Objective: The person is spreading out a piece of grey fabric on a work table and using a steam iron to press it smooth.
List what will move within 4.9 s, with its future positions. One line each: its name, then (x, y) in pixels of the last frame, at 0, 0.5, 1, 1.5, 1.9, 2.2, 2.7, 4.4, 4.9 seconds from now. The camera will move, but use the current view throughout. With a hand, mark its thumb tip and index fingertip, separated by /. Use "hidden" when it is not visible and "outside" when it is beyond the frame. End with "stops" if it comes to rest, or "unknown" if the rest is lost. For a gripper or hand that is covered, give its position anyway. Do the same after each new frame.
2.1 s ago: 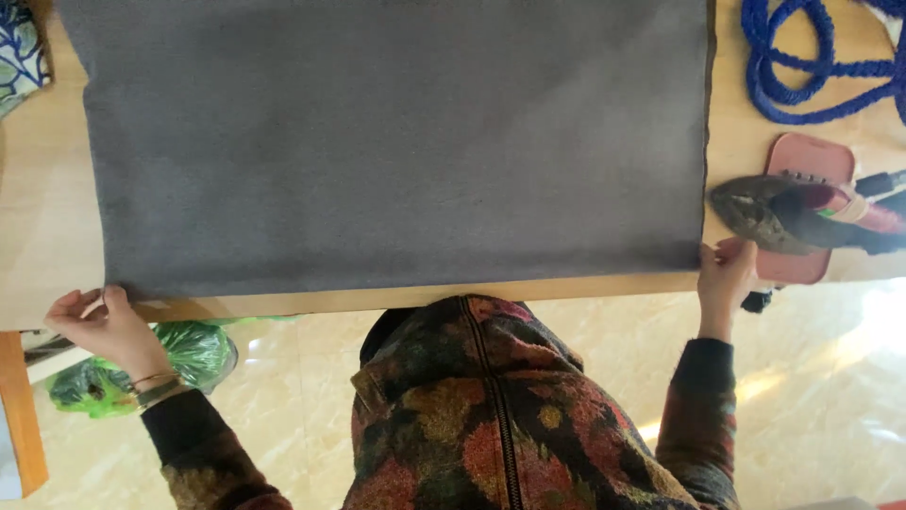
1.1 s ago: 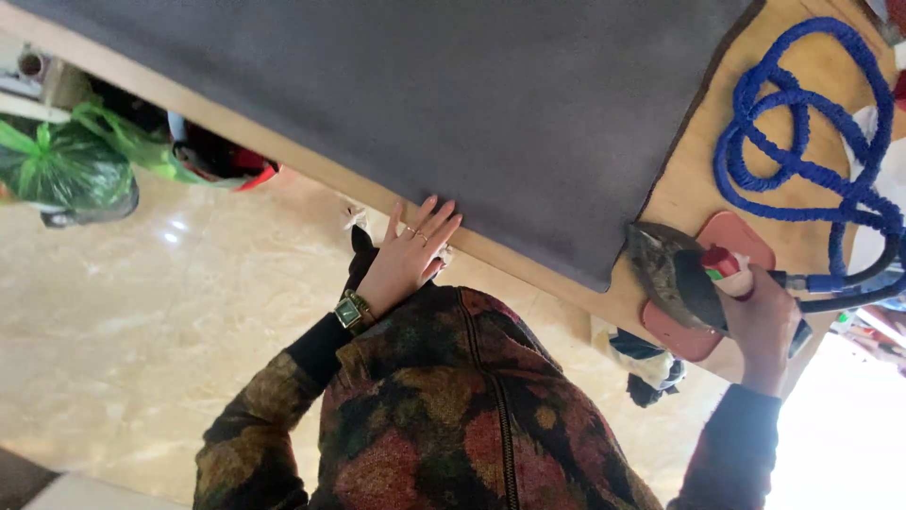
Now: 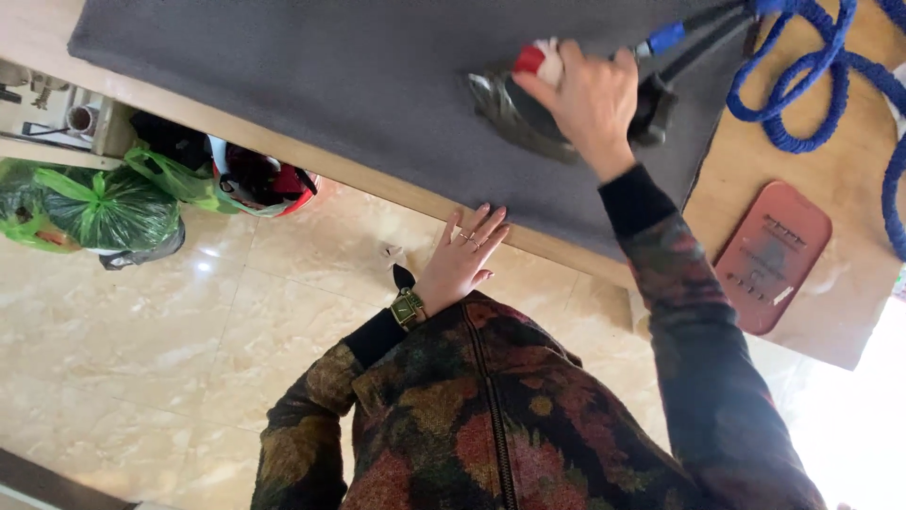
steam iron with red handle and blue hose: (566, 106) (541, 146) (509, 116) (497, 94) (490, 149) (449, 105) (433, 69) (636, 210) (693, 111)
left hand: (491, 272)/(510, 226) (502, 255)/(514, 242) (497, 259)/(504, 249) (494, 264)/(502, 254) (491, 257)/(499, 248) (483, 253)/(490, 242) (467, 247)/(472, 236) (533, 241)/(544, 226) (534, 245)/(547, 228)
right hand: (513, 77)/(567, 69) (489, 125)/(540, 113) (448, 93)/(503, 85) (435, 76)/(483, 53) (431, 122)/(485, 117) (385, 79)/(442, 66) (363, 42)/outside (595, 194)/(645, 193) (648, 103)/(700, 91)

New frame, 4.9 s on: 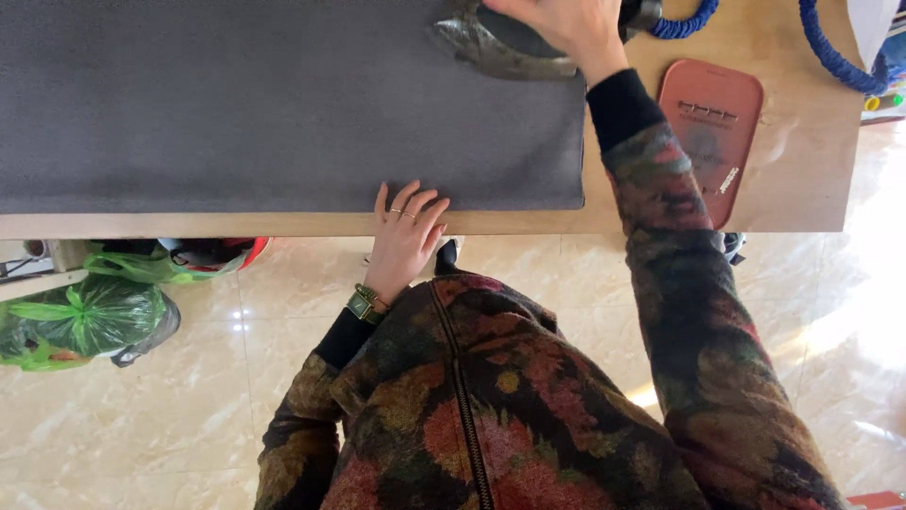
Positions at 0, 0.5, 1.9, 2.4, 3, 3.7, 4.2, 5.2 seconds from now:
steam iron with red handle and blue hose: (538, 28) (548, 123) hidden (475, 103) outside (384, 101) (282, 107) (188, 108)
left hand: (444, 224)/(447, 204) (441, 214)/(446, 200) (448, 220)/(452, 203) (452, 217)/(457, 206) (441, 222)/(442, 209) (333, 178)/(333, 193) (264, 192)/(265, 212) (251, 259)/(239, 234)
right hand: (482, 40)/(531, 5) (492, 121)/(541, 86) unknown

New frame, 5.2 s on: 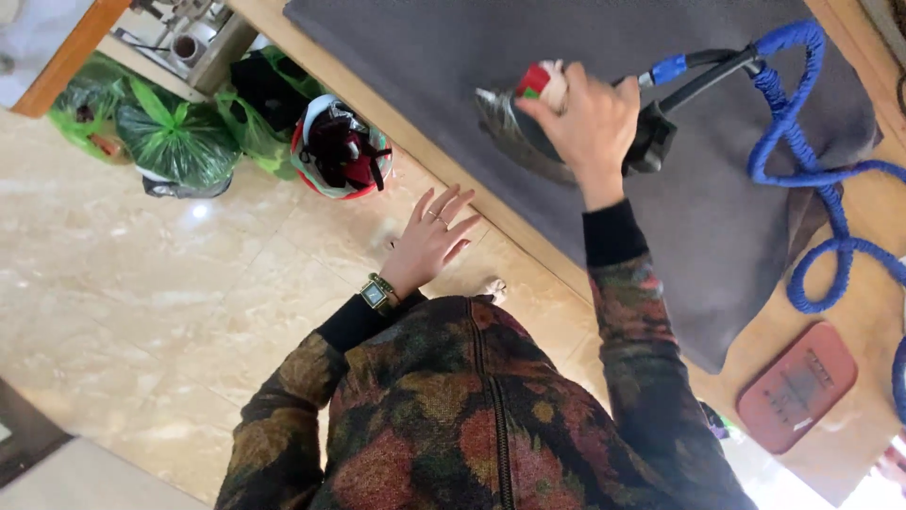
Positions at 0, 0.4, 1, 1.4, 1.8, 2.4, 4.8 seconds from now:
steam iron with red handle and blue hose: (569, 130) (562, 150) (578, 19) (515, 111) (458, 37) (438, 24) (473, 60)
left hand: (469, 240)/(480, 217) (441, 205)/(438, 167) (426, 217)/(436, 163) (430, 231)/(440, 167) stops
right hand: (511, 101)/(571, 94) (518, 120)/(574, 123) outside (456, 87)/(519, 86) outside outside (412, 6)/outside

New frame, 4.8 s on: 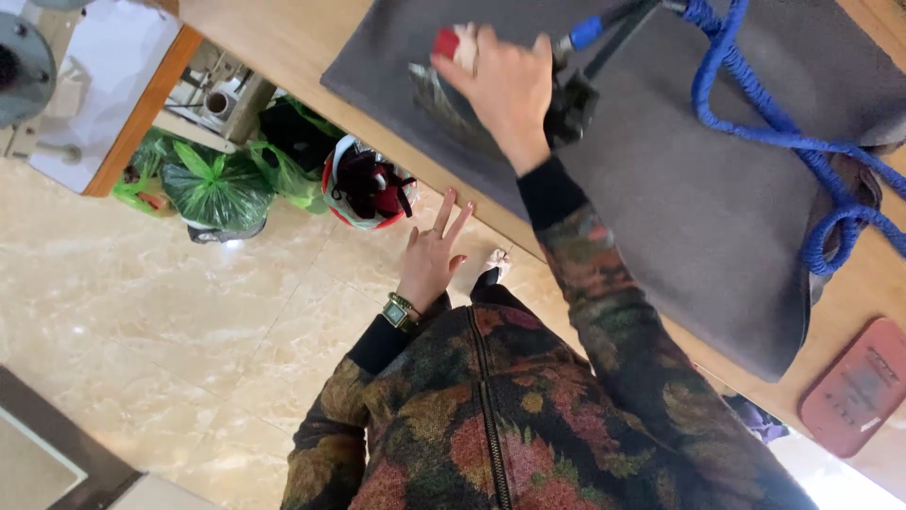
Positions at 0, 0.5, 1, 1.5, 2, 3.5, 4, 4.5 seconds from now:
steam iron with red handle and blue hose: (495, 99) (511, 78) (529, 56) (571, 145) (625, 49) hidden hidden hidden
left hand: (462, 256)/(469, 202) (461, 255)/(470, 201) (459, 257)/(471, 203) (465, 258)/(469, 200) (461, 258)/(472, 203) (524, 250)/(528, 214) (553, 278)/(580, 243) (561, 279)/(578, 242)

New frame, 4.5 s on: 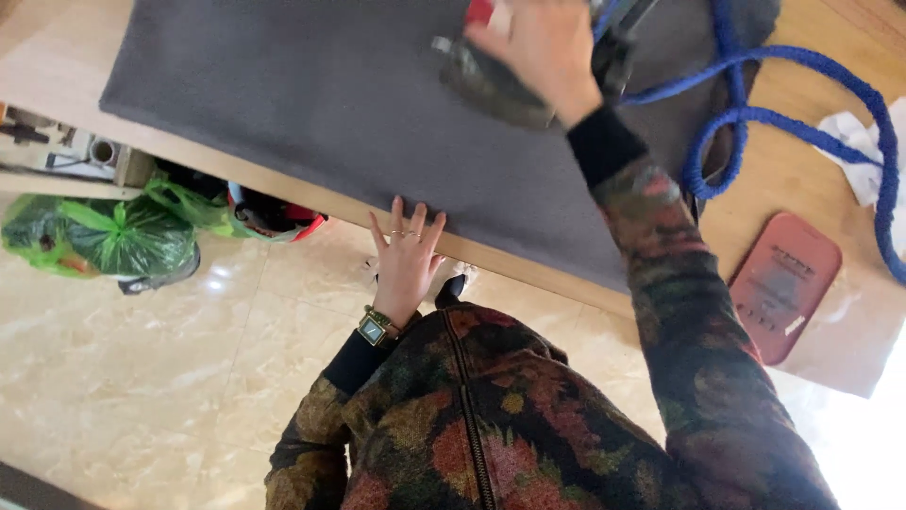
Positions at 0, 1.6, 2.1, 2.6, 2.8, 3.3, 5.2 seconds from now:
grey fabric: (432, 85) (432, 85) (432, 85) (432, 85) (432, 85) (432, 85) (473, 94)
steam iron with red handle and blue hose: hidden hidden (665, 244) (792, 307) (795, 313) (790, 308) (790, 308)
left hand: (441, 256)/(442, 214) (500, 269)/(511, 225) (499, 267)/(511, 223) (503, 267)/(512, 222) (504, 268)/(511, 221) (358, 176)/(327, 149) outside

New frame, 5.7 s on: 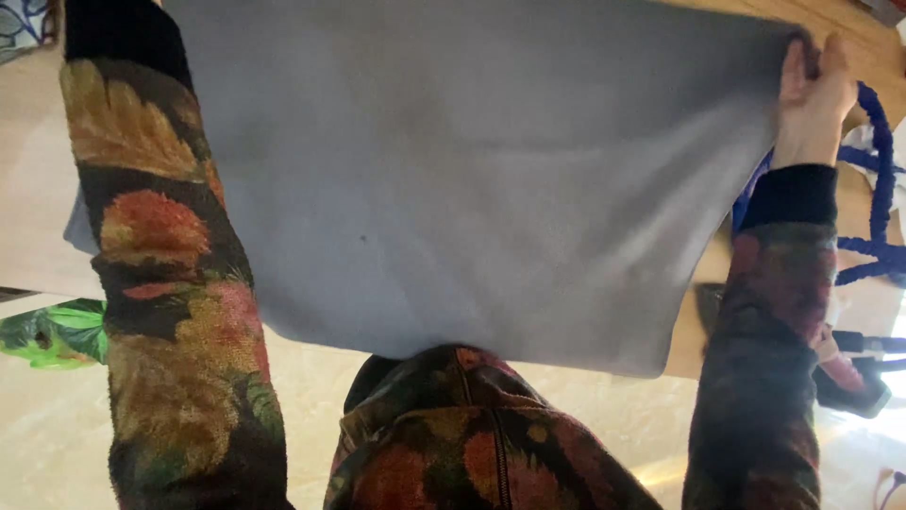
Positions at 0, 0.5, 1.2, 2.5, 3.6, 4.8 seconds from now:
grey fabric: (453, 177) (435, 127) (436, 134) (384, 171) stops
steam iron with red handle and blue hose: (807, 347) (807, 347) (807, 347) (807, 347) (671, 295) (631, 329)
right hand: (834, 36)/(836, 38) (665, 137)/(685, 107) (640, 306)/(666, 304) (698, 341)/(753, 339) (630, 287)/(676, 256) (581, 325)/(619, 299)

